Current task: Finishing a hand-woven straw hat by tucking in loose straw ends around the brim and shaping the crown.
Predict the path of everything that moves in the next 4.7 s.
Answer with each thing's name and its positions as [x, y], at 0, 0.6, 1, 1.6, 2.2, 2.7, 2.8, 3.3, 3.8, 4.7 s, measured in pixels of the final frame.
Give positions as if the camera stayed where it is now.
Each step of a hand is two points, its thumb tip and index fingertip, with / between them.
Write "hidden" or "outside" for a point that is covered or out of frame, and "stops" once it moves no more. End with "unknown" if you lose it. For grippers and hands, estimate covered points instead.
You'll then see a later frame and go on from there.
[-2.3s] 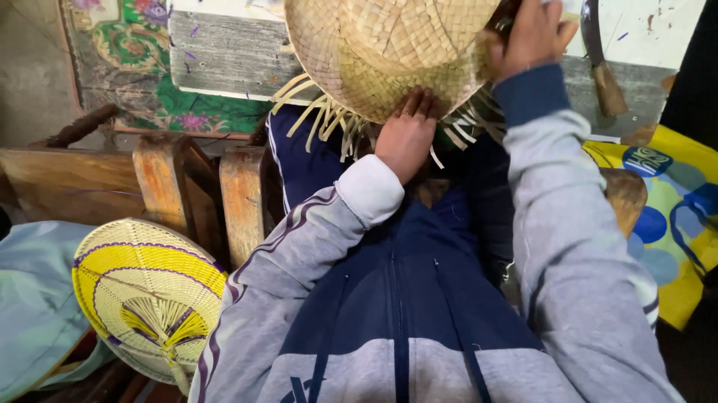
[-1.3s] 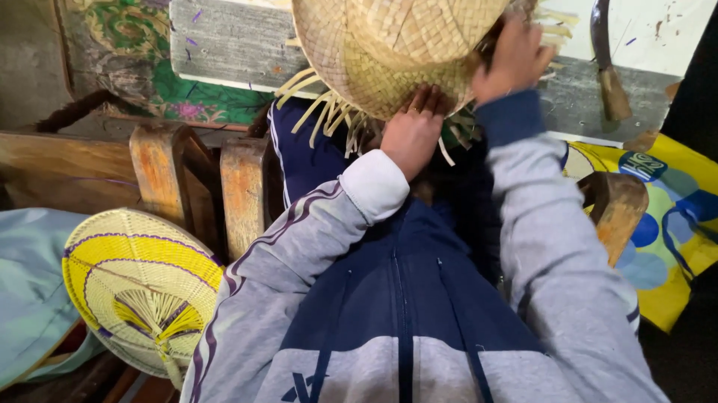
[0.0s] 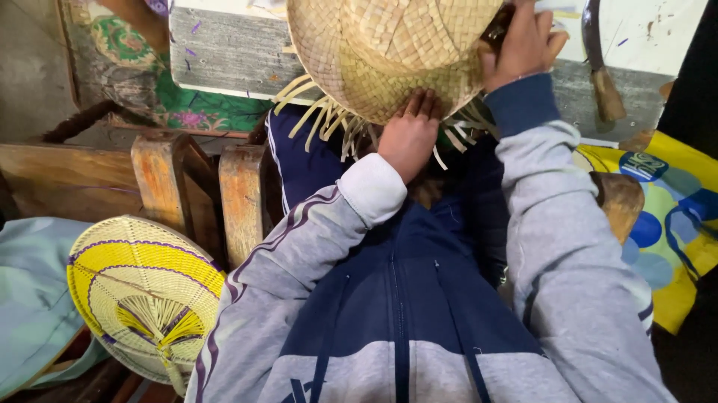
woven straw hat: [395, 34] [402, 29] [412, 21] [411, 18] [413, 21] [401, 20] [403, 18] [414, 12] [417, 6] [419, 1]
small brown glass bottle: [498, 27] [509, 21] [451, 97] [457, 92] [494, 54] [486, 61] [487, 64] [504, 36] [491, 55] [525, 22]
left hand: [432, 125]/[440, 99] [430, 128]/[428, 129] [420, 124]/[421, 99] [422, 125]/[422, 103] [422, 126]/[425, 96] [450, 119]/[450, 121] [451, 114]/[454, 90] [439, 119]/[452, 93] [436, 118]/[435, 125] [448, 116]/[444, 120]
right hand: [487, 49]/[511, 11] [502, 51]/[520, 7] [434, 103]/[465, 70] [440, 101]/[474, 68] [477, 69]/[511, 44] [463, 73]/[503, 39] [465, 75]/[502, 41] [476, 50]/[514, 6] [472, 66]/[498, 33] [495, 30]/outside

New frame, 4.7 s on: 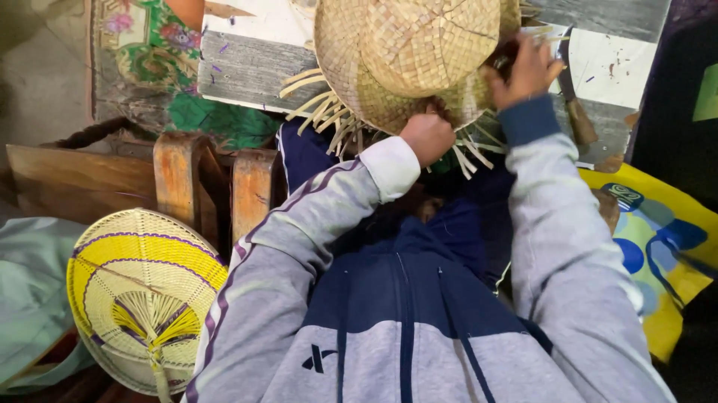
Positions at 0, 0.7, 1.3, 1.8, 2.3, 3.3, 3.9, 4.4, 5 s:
woven straw hat: [415, 40] [415, 44] [411, 42] [412, 43] [415, 43] [416, 31] [402, 47] [407, 46] [409, 47]
small brown glass bottle: [504, 58] [483, 96] [472, 104] [475, 97] [500, 60] [501, 49] [465, 105] [483, 70] [483, 73]
left hand: [439, 138]/[436, 142] [439, 142]/[437, 145] [442, 134]/[437, 143] [437, 138]/[434, 147] [439, 138]/[439, 138] [433, 133]/[436, 128] [441, 139]/[444, 117] stops
right hand: [479, 63]/[517, 36] [461, 109]/[488, 86] [452, 114]/[478, 86] [455, 104]/[488, 75] [479, 75]/[501, 46] [486, 72]/[511, 34] [449, 121]/[474, 89] [458, 73]/[488, 48] [470, 87]/[499, 34]

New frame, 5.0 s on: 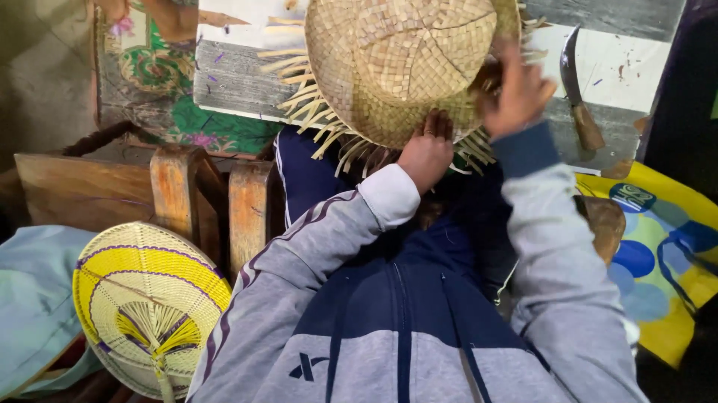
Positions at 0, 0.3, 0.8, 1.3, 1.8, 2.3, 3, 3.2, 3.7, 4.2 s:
small brown glass bottle: [488, 78] [483, 79] [485, 96] [467, 110] [474, 102] [478, 91] [475, 81] [473, 90] stops
left hand: [446, 143]/[449, 118] [445, 141]/[449, 118] [448, 144]/[450, 118] [452, 140]/[453, 118] [450, 140]/[450, 115] [436, 144]/[437, 115] [442, 142]/[440, 118] [440, 145]/[439, 130] [440, 143]/[444, 121] [440, 136]/[444, 112]
right hand: [475, 93]/[505, 38] [481, 94]/[491, 58] [479, 112]/[482, 81] [460, 121]/[468, 94] [466, 114]/[480, 88] [470, 107]/[489, 83] [468, 90]/[488, 67] [468, 105]/[484, 77] [466, 101]/[487, 75] [466, 100]/[483, 68]

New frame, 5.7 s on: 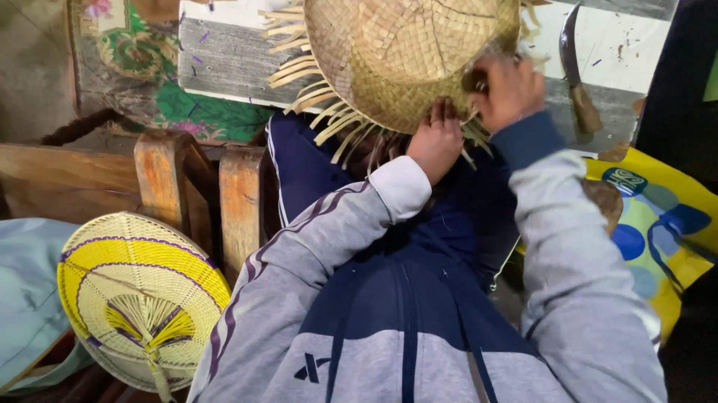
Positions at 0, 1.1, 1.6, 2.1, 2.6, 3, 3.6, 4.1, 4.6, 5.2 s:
woven straw hat: [411, 38] [408, 30] [405, 31] [402, 32] [405, 28] [404, 26] [398, 27] [399, 30] [410, 27] [405, 28]
small brown glass bottle: [477, 81] [477, 91] [475, 67] [464, 67] [462, 79] [454, 91] [464, 80] [475, 60] [488, 60] [448, 93]
left hand: [454, 128]/[454, 105] [453, 125]/[455, 105] [450, 125]/[453, 104] [449, 123]/[449, 107] [412, 141]/[409, 118] [436, 123]/[437, 99] [439, 124]/[439, 99] [437, 122]/[440, 97] [413, 128]/[414, 118] [429, 131]/[428, 110]
right hand: [469, 96]/[478, 69] [467, 103]/[480, 71] [479, 93]/[483, 54] [457, 79]/[482, 45] [449, 96]/[459, 58] [443, 105]/[462, 79] [456, 94]/[465, 64] [467, 73]/[475, 45] [472, 70]/[498, 38] [436, 110]/[456, 81]

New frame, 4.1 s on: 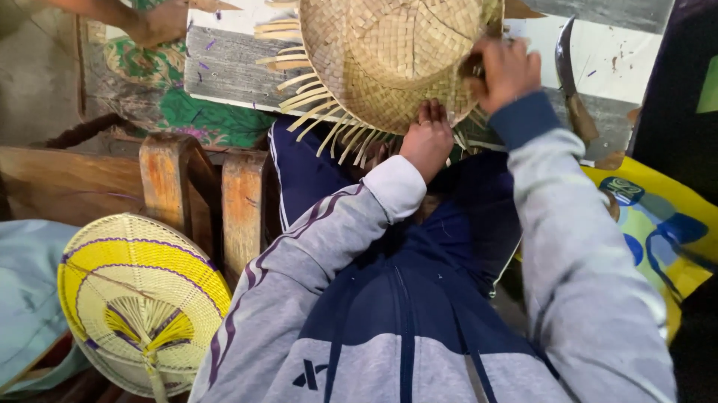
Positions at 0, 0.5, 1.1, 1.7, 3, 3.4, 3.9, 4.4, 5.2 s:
woven straw hat: [402, 38] [412, 35] [407, 37] [411, 36] [410, 34] [406, 34] [406, 32] [425, 29] [416, 37]
small brown glass bottle: [476, 67] [488, 67] [449, 99] [452, 102] [454, 100] [461, 76] [445, 93] [492, 51] [486, 49]
left hand: [438, 128]/[441, 104] [414, 133]/[415, 123] [430, 136]/[429, 116] [435, 134]/[432, 126] [433, 135]/[431, 125] [430, 134]/[431, 115] [425, 132]/[426, 112] [413, 136]/[415, 131] [425, 135]/[424, 108]
right hand: [467, 80]/[475, 53] [473, 77]/[498, 46] [437, 115]/[456, 88] [442, 120]/[450, 90] [443, 113]/[457, 83] [451, 89]/[463, 64] [435, 103]/[453, 75] [483, 61]/[507, 36] [482, 61]/[498, 29]

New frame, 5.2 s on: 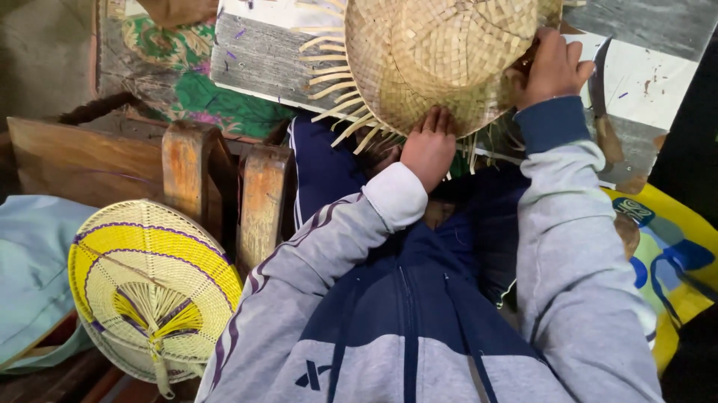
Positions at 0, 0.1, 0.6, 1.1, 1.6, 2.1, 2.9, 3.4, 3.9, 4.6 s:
woven straw hat: [451, 43] [451, 41] [452, 41] [451, 47] [453, 41] [435, 54] [447, 65] [451, 63] [516, 88] [515, 78]
small brown glass bottle: [524, 62] [518, 71] [518, 72] [510, 77] [495, 94] [480, 110] [493, 133] outside outside [504, 63]
left hand: [449, 142]/[451, 114] [449, 142]/[450, 114] [447, 144]/[451, 115] [448, 141]/[452, 116] [446, 142]/[453, 120] [448, 156]/[454, 134] [465, 141]/[491, 58] [432, 24]/outside [352, 57]/[362, 54] [510, 131]/[497, 119]
right hand: [517, 73]/[539, 43] [508, 85]/[525, 60] [507, 86]/[531, 60] [501, 90]/[524, 68] [483, 111]/[506, 86] [471, 121]/[495, 100] [473, 143]/[502, 117] outside [708, 153]/outside [511, 71]/[510, 36]

